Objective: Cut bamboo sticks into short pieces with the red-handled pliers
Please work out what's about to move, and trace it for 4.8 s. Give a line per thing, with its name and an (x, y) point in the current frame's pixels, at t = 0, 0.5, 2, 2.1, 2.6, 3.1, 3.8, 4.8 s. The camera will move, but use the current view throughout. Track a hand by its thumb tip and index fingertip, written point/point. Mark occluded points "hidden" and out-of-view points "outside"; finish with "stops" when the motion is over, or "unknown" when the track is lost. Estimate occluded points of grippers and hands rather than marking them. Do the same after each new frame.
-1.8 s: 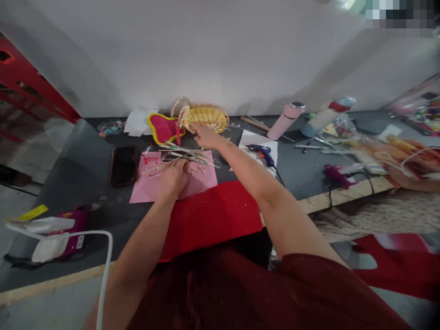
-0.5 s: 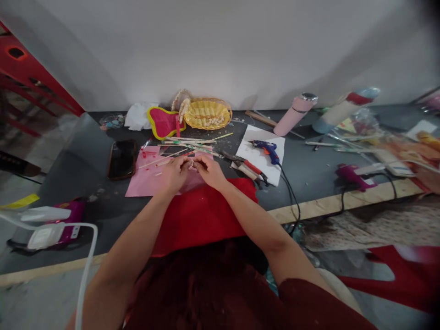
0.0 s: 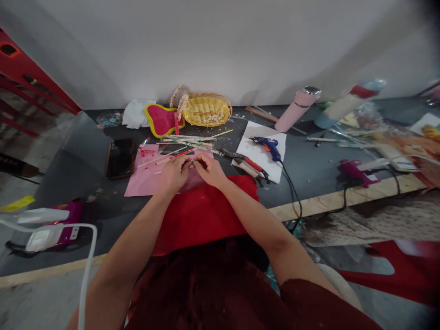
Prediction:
right hand: (194, 163)/(192, 163) (197, 162)/(196, 165) (197, 163)/(195, 163) (197, 162)/(195, 163) (197, 162)/(195, 164) (196, 162)/(196, 164) (197, 163)/(196, 164) (206, 152)/(207, 155)

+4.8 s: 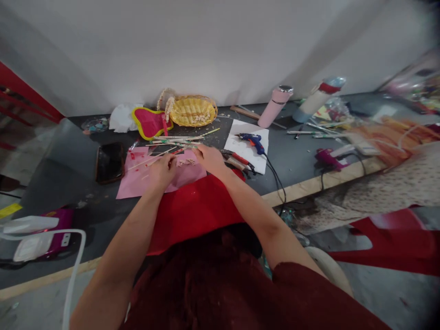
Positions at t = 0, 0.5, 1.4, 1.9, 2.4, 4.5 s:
red-handled pliers: (236, 161) (230, 156) (204, 150) (189, 154) (191, 155) (193, 158)
short bamboo piece: (175, 159) (177, 158) (169, 153) (166, 148) (172, 151) (175, 154)
left hand: (176, 160)/(177, 159) (178, 161)/(179, 160) (170, 155)/(171, 153) (165, 149)/(168, 150) (174, 152)/(176, 155) (177, 156)/(180, 159)
right hand: (195, 151)/(196, 154) (231, 162)/(235, 161) (198, 158)/(195, 148) (202, 170)/(193, 160) (202, 170)/(193, 161) (205, 169)/(195, 151)

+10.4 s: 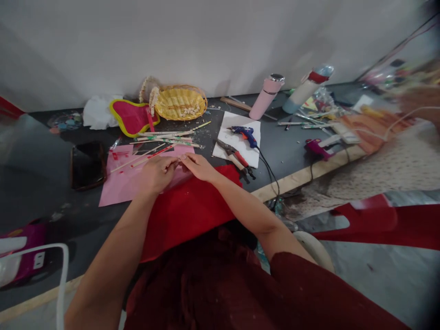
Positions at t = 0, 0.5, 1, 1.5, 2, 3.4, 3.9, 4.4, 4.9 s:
right hand: (180, 156)/(182, 167) (180, 158)/(182, 168) (179, 162)/(183, 168) (180, 159)/(183, 169) (181, 158)/(182, 169) (188, 160)/(181, 155) (191, 157)/(182, 154) (181, 160)/(180, 161) (187, 158)/(181, 160)

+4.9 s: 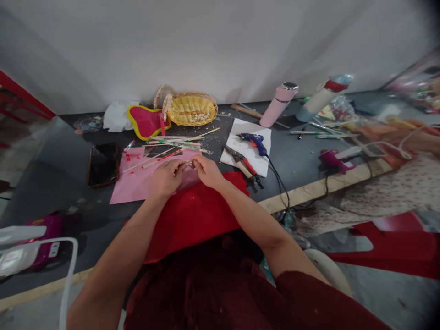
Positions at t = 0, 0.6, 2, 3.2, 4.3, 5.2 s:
short bamboo piece: (190, 163) (183, 161) (179, 161) (181, 160) (187, 164) (186, 162)
right hand: (195, 163)/(189, 164) (192, 165)/(189, 164) (193, 160)/(196, 170) (192, 166)/(191, 165) (187, 165)/(191, 162) (188, 165)/(186, 167)

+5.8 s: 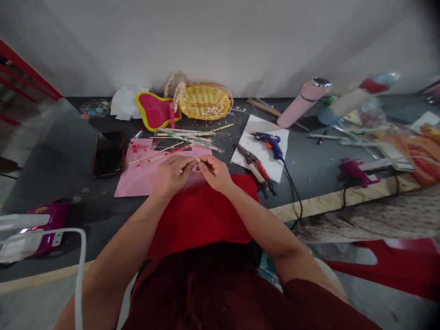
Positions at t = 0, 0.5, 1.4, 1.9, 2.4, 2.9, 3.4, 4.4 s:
red-handled pliers: (254, 166) (254, 166) (254, 166) (254, 166) (254, 166) (254, 166) (254, 166) (247, 150)
short bamboo piece: (197, 160) (199, 161) (198, 162) (198, 161) (199, 161) (189, 159) (187, 158) (183, 153)
left hand: (193, 163)/(197, 161) (194, 164)/(197, 161) (193, 165)/(197, 162) (194, 165)/(197, 162) (194, 165)/(196, 163) (190, 161)/(191, 160) (189, 160)/(189, 160) (185, 158)/(185, 157)
right hand: (198, 164)/(197, 165) (199, 164)/(197, 165) (199, 165)/(197, 167) (200, 165)/(197, 166) (200, 166)/(197, 166) (208, 159)/(205, 160) (215, 160)/(213, 158) (236, 164)/(237, 151)

